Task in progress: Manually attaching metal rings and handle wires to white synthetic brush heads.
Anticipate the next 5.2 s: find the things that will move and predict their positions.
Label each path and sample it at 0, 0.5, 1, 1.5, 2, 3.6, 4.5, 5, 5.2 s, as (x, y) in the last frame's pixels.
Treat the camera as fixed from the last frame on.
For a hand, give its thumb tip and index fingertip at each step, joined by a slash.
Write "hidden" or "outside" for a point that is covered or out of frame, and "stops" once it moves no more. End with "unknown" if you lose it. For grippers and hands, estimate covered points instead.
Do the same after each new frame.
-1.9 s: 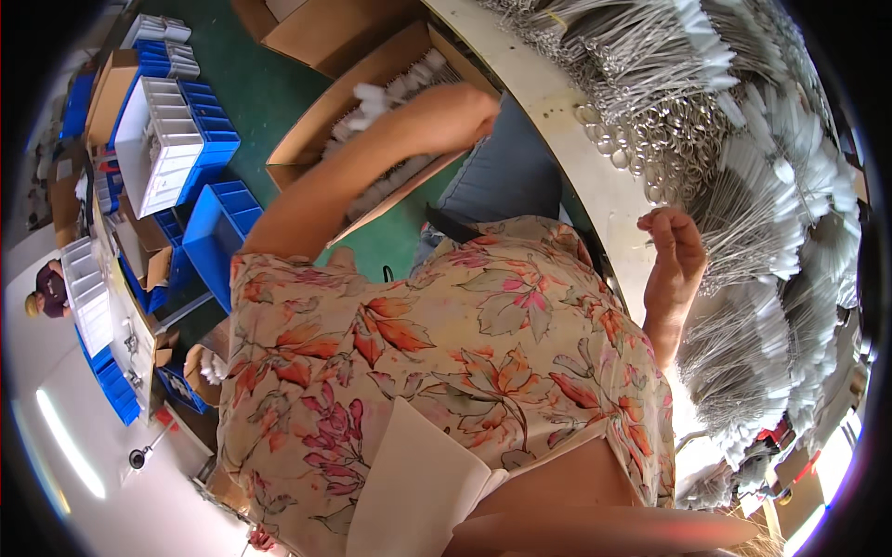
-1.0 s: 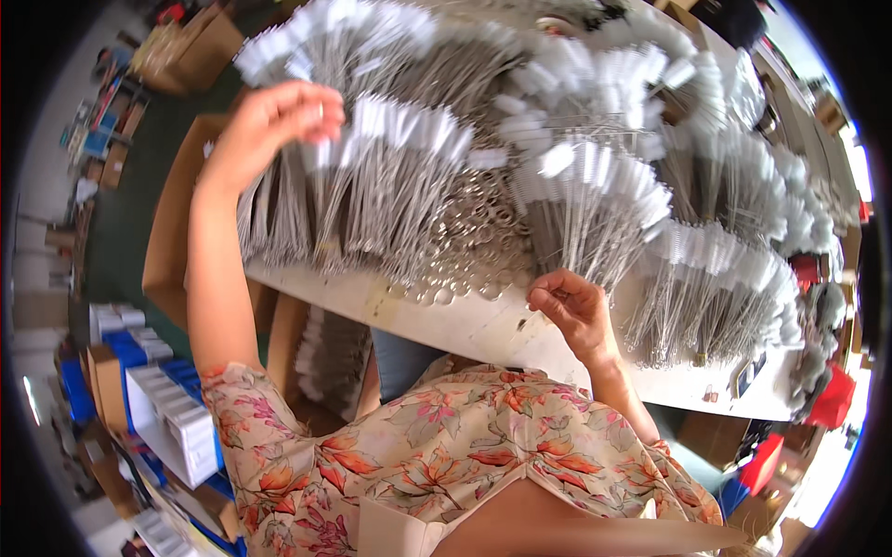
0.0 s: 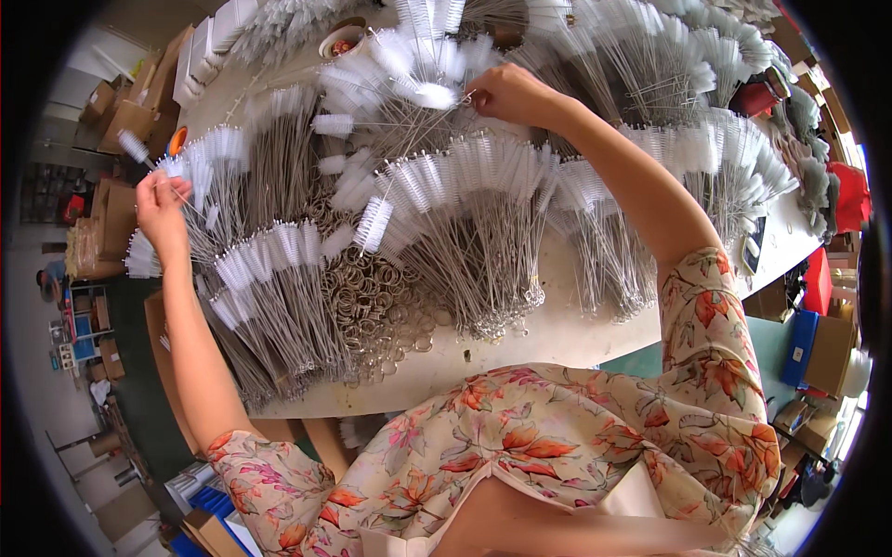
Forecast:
first bunch of white wire-handled brushes: (438, 96) (535, 101) (620, 55) (669, 33) (525, 33) (604, 290) (487, 323) (455, 357) (464, 362)
metal split ring: hidden hidden hidden hidden hidden hidden (375, 311) (382, 344) (392, 372)
left hand: (161, 178)/(165, 173) (266, 172)/(261, 177) (243, 185)/(240, 190) (149, 201)/(149, 185) (218, 353)/(236, 339) (475, 368)/(472, 356) (369, 327)/(368, 324) (365, 355)/(376, 345) (371, 376)/(367, 364)
right hand: (485, 101)/(468, 99) (499, 119)/(475, 97) outside (666, 42)/(673, 42) (535, 53)/(543, 54) (525, 329)/(528, 327) (446, 355)/(442, 350) (396, 393)/(389, 390) (407, 404)/(401, 400)

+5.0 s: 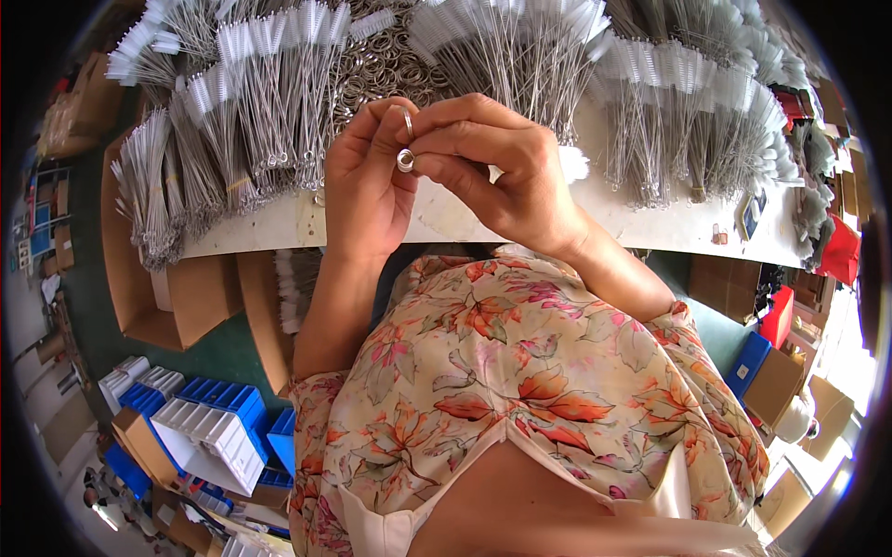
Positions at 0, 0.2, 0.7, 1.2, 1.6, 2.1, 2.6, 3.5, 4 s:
first bunch of white wire-handled brushes: (495, 167) (508, 172) (510, 184) (419, 154) (430, 165) (498, 195) (486, 199) stops
metal split ring: (407, 121) (421, 142) (406, 163) (397, 148) (404, 157) (397, 201) (403, 221) stops
left hand: (389, 112)/(407, 107) (396, 129)/(400, 107) (405, 174)/(402, 136) (385, 155)/(378, 109) (390, 166)/(397, 117) (314, 70)/(304, 56) (290, 74)/(281, 79) (177, 164)/(175, 171) (170, 159)/(170, 167)
right hand: (426, 163)/(419, 154) (445, 175)/(437, 166) (435, 205)/(429, 192) (416, 139)/(399, 146) (428, 151)/(424, 158) (430, 215)/(418, 203) (585, 68)/(587, 78) (746, 45)/(729, 36) (662, 100)/(660, 98)

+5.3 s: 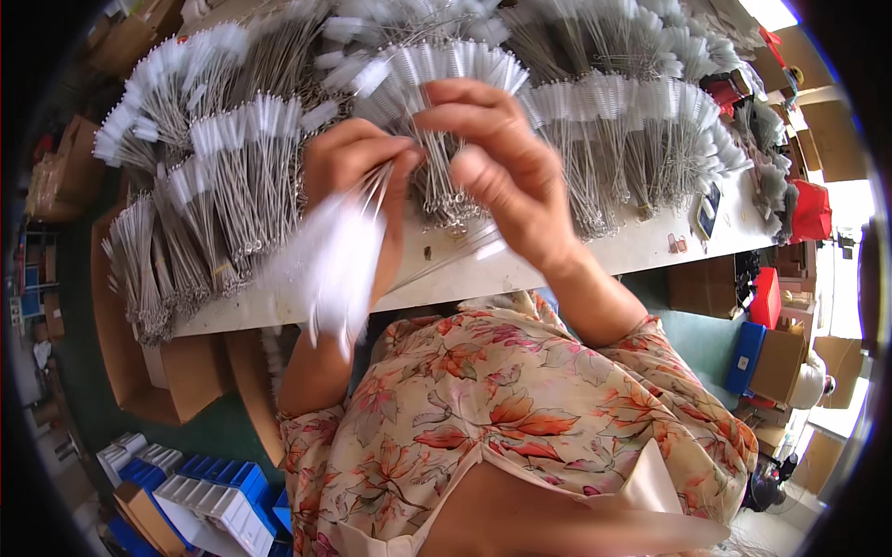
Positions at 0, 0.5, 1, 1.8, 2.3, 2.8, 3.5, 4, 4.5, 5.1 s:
first bunch of white wire-handled brushes: (453, 259) (453, 259) (453, 259) (373, 257) (381, 244) (382, 222) (358, 233) (371, 246) (321, 260) (294, 365)
metal split ring: (367, 297) (367, 297) (367, 284) (368, 252) (360, 240) (363, 219) (343, 207) (327, 212) (296, 235) hidden
second bunch of white wire-handled brushes: (348, 237) (403, 194) (466, 289) (397, 274) (398, 260) (374, 225) (364, 230) (364, 244) (313, 278) (291, 369)
left hand: (411, 168)/(403, 141) (413, 227)/(293, 103) (437, 294)/(414, 258) (340, 262)/(353, 246) (348, 247)/(361, 209) (347, 217)/(339, 175) (330, 193)/(344, 185) (306, 195)/(333, 184) (249, 227)/(294, 208) (288, 350)/(291, 353)
right hand: (452, 170)/(429, 122) (424, 199)/(412, 204) (453, 279)/(451, 289) (399, 271)/(395, 275) (401, 259)/(396, 269) (376, 198)/(371, 205) (384, 219)/(376, 211) (376, 219)/(365, 209) (330, 262)/(325, 244) (392, 315)/(389, 310)

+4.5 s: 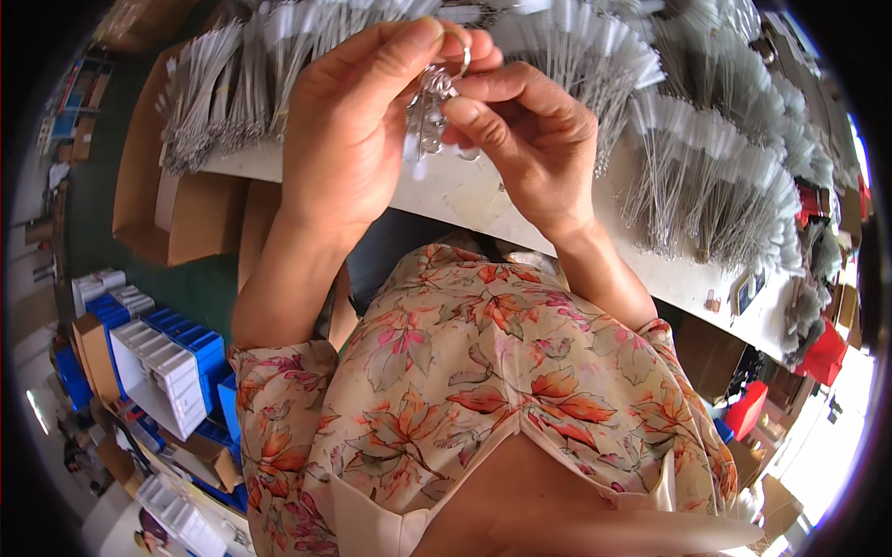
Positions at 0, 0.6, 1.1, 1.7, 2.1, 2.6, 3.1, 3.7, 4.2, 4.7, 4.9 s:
first bunch of white wire-handled brushes: (425, 123) (309, 242) hidden hidden hidden hidden hidden hidden hidden hidden hidden
second bunch of white wire-handled brushes: (429, 120) (308, 242) hidden hidden hidden hidden hidden hidden hidden hidden hidden
third bunch of white wire-handled brushes: hidden hidden hidden hidden hidden (636, 28) (697, 28) (681, 47) (787, 86) (770, 101) (814, 94)
left hand: (400, 34)/(458, 41) (314, 222)/(315, 227) (355, 220)/(344, 220) outside outside outside outside outside outside outside unknown
right hand: (452, 116)/(452, 100) (443, 227)/(441, 222) (447, 221)/(445, 218) (532, 200)/(524, 193) (684, 147)/(681, 139) (647, 23)/(643, 34) (699, 49)/(696, 51) (698, 74)/(696, 69) (801, 92)/(791, 90) (769, 99)/(772, 102) unknown

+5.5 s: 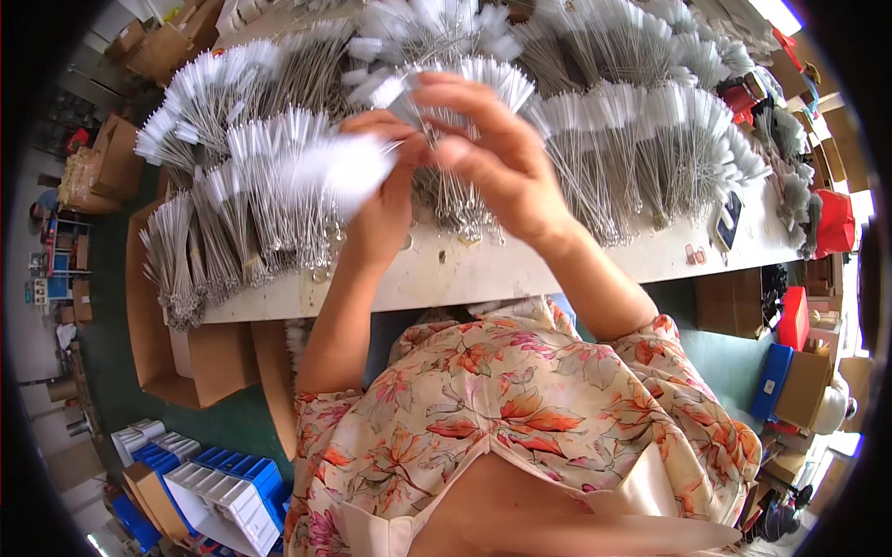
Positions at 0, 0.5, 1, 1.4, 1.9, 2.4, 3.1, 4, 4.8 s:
third bunch of white wire-handled brushes: (374, 156) (495, 279) (469, 272) (627, 247) (440, 252) (524, 234) (408, 254) (456, 268) (456, 268)
metal split ring: hidden hidden hidden hidden (415, 234) (411, 275) (391, 253) (384, 286) (384, 286)
left hand: (416, 142)/(411, 135) (447, 277)/(438, 259) (427, 295)/(439, 248) (425, 271)/(419, 259) (405, 233)/(404, 228) (399, 273)/(403, 253) (382, 251)/(375, 222) (309, 173)/(299, 180) (199, 241)/(197, 246)
right hand: (444, 145)/(426, 101) (483, 217)/(462, 223) (451, 284)/(451, 297) (532, 275)/(528, 272) (429, 250)/(430, 252) (438, 290)/(423, 281) (401, 249)/(397, 248) (468, 128)/(474, 120) (571, 128)/(574, 124)

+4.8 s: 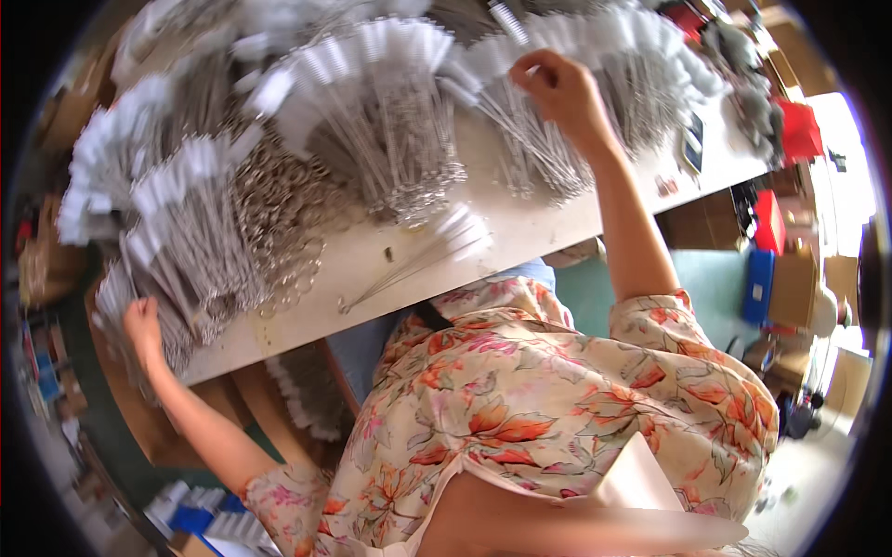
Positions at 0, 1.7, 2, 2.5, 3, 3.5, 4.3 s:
third bunch of white wire-handled brushes: (421, 260) (421, 260) (421, 260) (421, 260) (421, 260) (396, 262) (356, 285)
metal split ring: (343, 305) (343, 305) (343, 305) (343, 305) (335, 299) (327, 293) (323, 278)
fourth bunch of white wire-handled brushes: (519, 39) hidden (300, 151) (333, 211) (429, 289) (470, 257) (397, 305)
left hand: (149, 297)/(149, 303) (308, 201)/(291, 172) (327, 171)/(307, 175) (295, 271)/(163, 191) (408, 307)/(388, 274) (328, 299)/(326, 300) (317, 300)/(316, 265)
right hand: (516, 77)/(519, 73) outside (388, 128)/(347, 102) (367, 212)/(360, 223) (412, 287)/(420, 299) (394, 297)/(389, 293) (367, 295)/(365, 304)

